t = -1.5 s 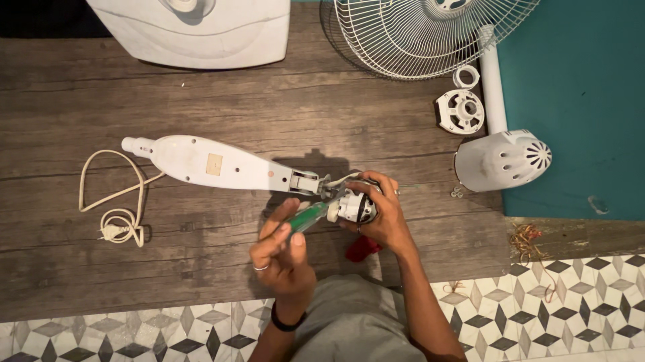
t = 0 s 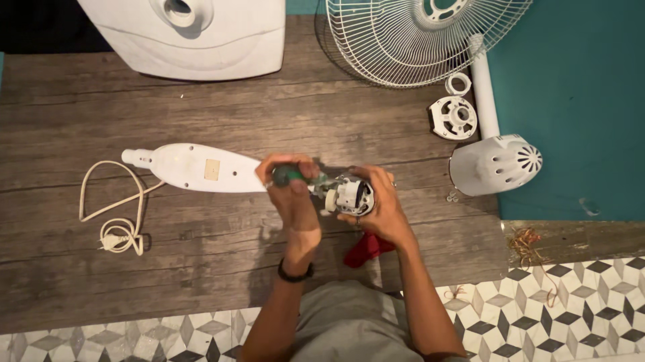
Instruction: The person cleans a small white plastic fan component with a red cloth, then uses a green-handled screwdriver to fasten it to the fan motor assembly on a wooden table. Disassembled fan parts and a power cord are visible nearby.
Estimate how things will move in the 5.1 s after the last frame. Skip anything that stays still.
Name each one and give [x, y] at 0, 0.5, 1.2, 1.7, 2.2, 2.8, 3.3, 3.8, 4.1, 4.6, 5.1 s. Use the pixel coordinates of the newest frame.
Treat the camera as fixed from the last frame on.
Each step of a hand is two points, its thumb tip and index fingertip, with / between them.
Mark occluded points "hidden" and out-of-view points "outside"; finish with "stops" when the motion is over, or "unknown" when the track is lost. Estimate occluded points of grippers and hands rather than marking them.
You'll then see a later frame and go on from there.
green-handled screwdriver: [304, 180] [325, 148] [330, 148] [328, 141] [331, 138] [333, 135] [334, 131] [338, 130] [341, 132] [327, 135] [343, 137]
left hand: [298, 179]/[289, 162] [292, 108]/[304, 119] [295, 107]/[318, 120] [292, 94]/[311, 109] [309, 78]/[315, 114] [305, 82]/[317, 110] [323, 81]/[327, 98] [304, 76]/[330, 103] [329, 77]/[336, 114] [301, 80]/[303, 109] [322, 87]/[334, 110]
right hand: [340, 221]/[355, 173] [344, 204]/[360, 163] [344, 203]/[360, 161] [344, 200]/[362, 158] stops

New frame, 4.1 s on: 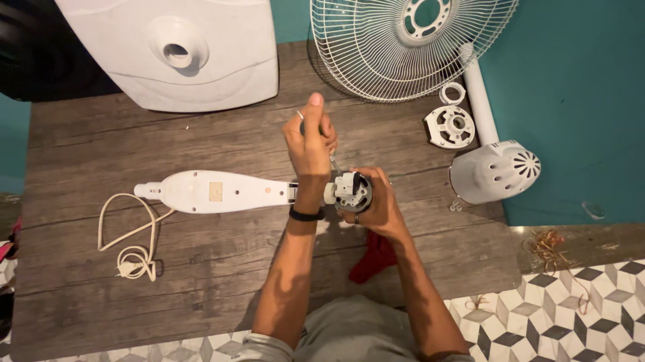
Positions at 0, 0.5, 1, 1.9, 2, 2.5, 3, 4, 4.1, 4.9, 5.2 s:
green-handled screwdriver: [328, 151] [314, 155] [328, 156] [335, 155] [329, 154] [312, 174] [291, 239] [297, 245] [297, 245] [288, 241] [285, 239]
left hand: [311, 101]/[322, 134] [285, 107]/[290, 132] [303, 112]/[318, 131] [346, 128]/[338, 151] [339, 125]/[336, 140] [284, 145]/[298, 154] [273, 245]/[295, 242] [287, 242]/[300, 252] [289, 242]/[301, 252] [321, 235]/[321, 240] [271, 234]/[286, 244]
right hand: [340, 212]/[355, 170] [342, 213]/[356, 172] [341, 212]/[354, 172] [339, 212]/[351, 172] [338, 213]/[351, 173] [340, 228]/[353, 187] [342, 235]/[351, 197] [341, 234]/[349, 198] [341, 234]/[348, 198] [340, 239]/[348, 194] [346, 227]/[356, 181]

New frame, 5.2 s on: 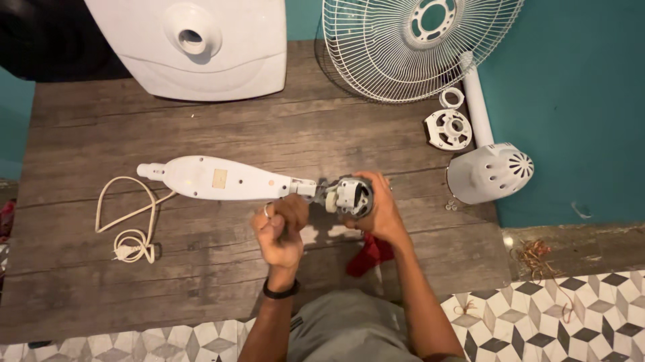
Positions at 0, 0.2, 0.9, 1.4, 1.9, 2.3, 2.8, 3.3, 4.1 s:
green-handled screwdriver: [290, 224] [288, 222] [304, 245] [313, 243] stops
white fan column with motor assembly and cord: [255, 183] [254, 181] [253, 183] [254, 183] [254, 186] [248, 194] [247, 190] stops
left hand: [277, 219]/[290, 231] [266, 224]/[276, 237] [349, 246]/[342, 234] [315, 209]/[316, 182] [303, 197]/[306, 172] [297, 208]/[307, 181] [300, 203]/[310, 178] [300, 204]/[309, 178] [295, 198]/[304, 177]
right hand: [346, 222]/[356, 177] [343, 208]/[361, 166] [340, 202]/[366, 162] [341, 204]/[364, 164] [340, 204]/[362, 168] [340, 199]/[356, 176] [354, 183]/[363, 171] [363, 187]/[366, 175] [366, 199]/[368, 186]

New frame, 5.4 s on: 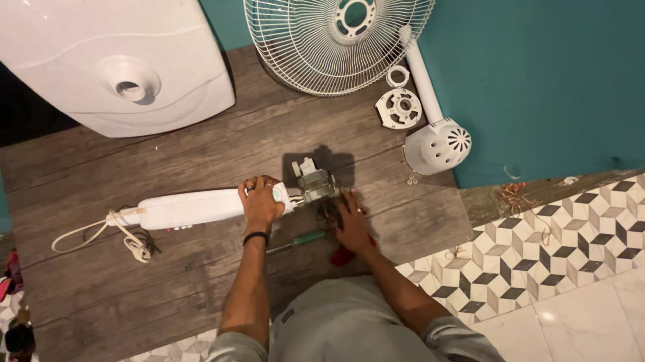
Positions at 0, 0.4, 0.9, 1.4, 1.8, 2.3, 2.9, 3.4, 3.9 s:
left hand: [277, 204]/[277, 184] [278, 204]/[276, 183] [275, 204]/[276, 184] [275, 204]/[274, 183] [277, 202]/[277, 183] [275, 205]/[276, 183] [276, 204]/[269, 163] [277, 203]/[276, 176] [276, 204]/[277, 181]
right hand: [336, 222]/[335, 201] [333, 224]/[339, 195] [331, 225]/[342, 192] [337, 223]/[338, 194] [339, 224]/[335, 201] [340, 224]/[336, 206] [338, 222]/[330, 203] [340, 225]/[345, 190] [338, 224]/[342, 188]

